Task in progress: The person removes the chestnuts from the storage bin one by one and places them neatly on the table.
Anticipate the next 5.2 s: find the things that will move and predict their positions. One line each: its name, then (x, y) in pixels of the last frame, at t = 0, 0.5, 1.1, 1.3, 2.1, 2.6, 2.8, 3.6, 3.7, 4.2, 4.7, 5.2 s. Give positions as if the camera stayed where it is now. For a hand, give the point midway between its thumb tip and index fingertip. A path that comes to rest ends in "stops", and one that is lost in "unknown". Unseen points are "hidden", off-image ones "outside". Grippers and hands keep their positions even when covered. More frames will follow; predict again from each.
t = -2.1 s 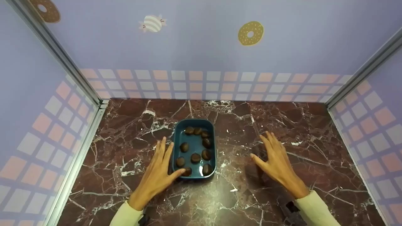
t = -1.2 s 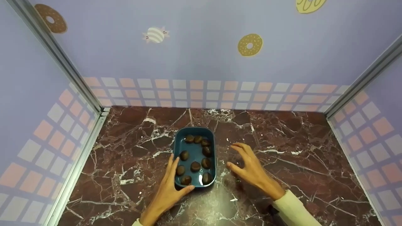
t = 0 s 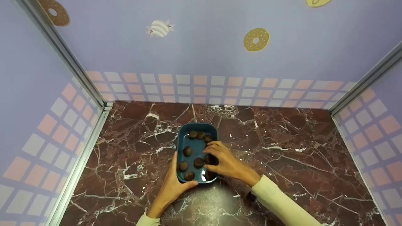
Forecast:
brown chestnut: (199, 163) (199, 163) (199, 162) (199, 161) (211, 149) (231, 146) (235, 148) (241, 153) (241, 153) (241, 153) (242, 153) hidden
right hand: (202, 156) (196, 159) (195, 159) (196, 158) (207, 146) (227, 145) (232, 147) (237, 151) (237, 151) (237, 152) (236, 147) (228, 144)

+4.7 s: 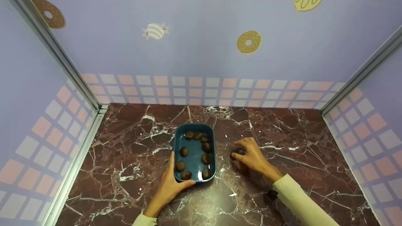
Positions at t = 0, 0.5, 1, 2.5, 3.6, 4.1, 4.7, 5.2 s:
brown chestnut: (206, 147) (206, 147) (206, 147) (206, 147) (209, 146) (221, 146) (236, 146) (247, 149)
right hand: (231, 147) (223, 143) (213, 145) (204, 145) (206, 144) (217, 144) (234, 144) (244, 147)

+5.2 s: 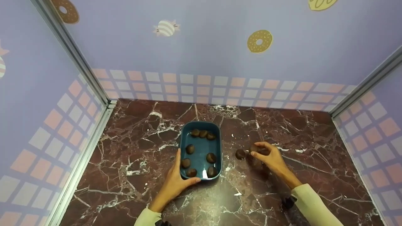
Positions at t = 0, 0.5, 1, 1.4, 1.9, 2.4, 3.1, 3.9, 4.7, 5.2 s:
brown chestnut: (211, 158) (211, 158) (211, 158) (211, 158) (211, 158) (211, 158) (211, 158) (211, 157) (210, 154) (216, 150)
right hand: (250, 147) (250, 151) (251, 151) (251, 147) (240, 146) (225, 149) (214, 150) (207, 156) (206, 152) (213, 148)

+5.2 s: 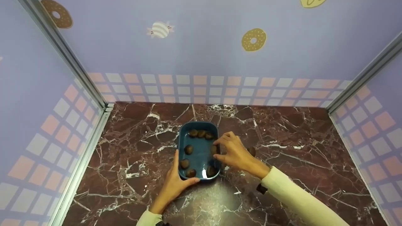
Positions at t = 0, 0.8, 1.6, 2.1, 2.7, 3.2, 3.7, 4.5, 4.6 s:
brown chestnut: (214, 149) (228, 150) (236, 160) (239, 166) (239, 164) (240, 164) (239, 163) hidden hidden
right hand: (212, 148) (224, 149) (234, 158) (236, 164) (236, 162) (237, 162) (231, 158) (213, 159) (211, 160)

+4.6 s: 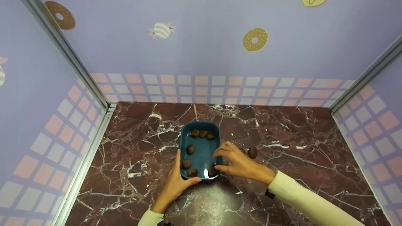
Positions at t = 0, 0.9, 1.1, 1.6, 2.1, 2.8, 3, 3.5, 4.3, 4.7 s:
brown chestnut: (212, 171) (211, 171) (211, 171) (211, 171) (211, 170) (215, 161) (219, 159) (229, 162) (249, 164) (251, 167)
right hand: (212, 160) (206, 167) (205, 168) (208, 170) (208, 168) (212, 157) (216, 157) (227, 158) (245, 163) (249, 164)

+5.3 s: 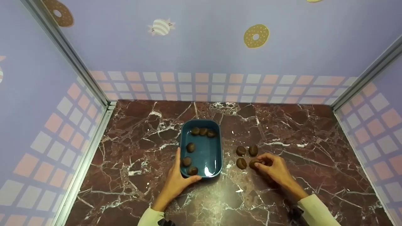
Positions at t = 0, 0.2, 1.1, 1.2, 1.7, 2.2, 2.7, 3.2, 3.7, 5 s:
right hand: (254, 159) (253, 159) (256, 151) (255, 150) (238, 149) (227, 149) (221, 150) (213, 151) (207, 154) (191, 167)

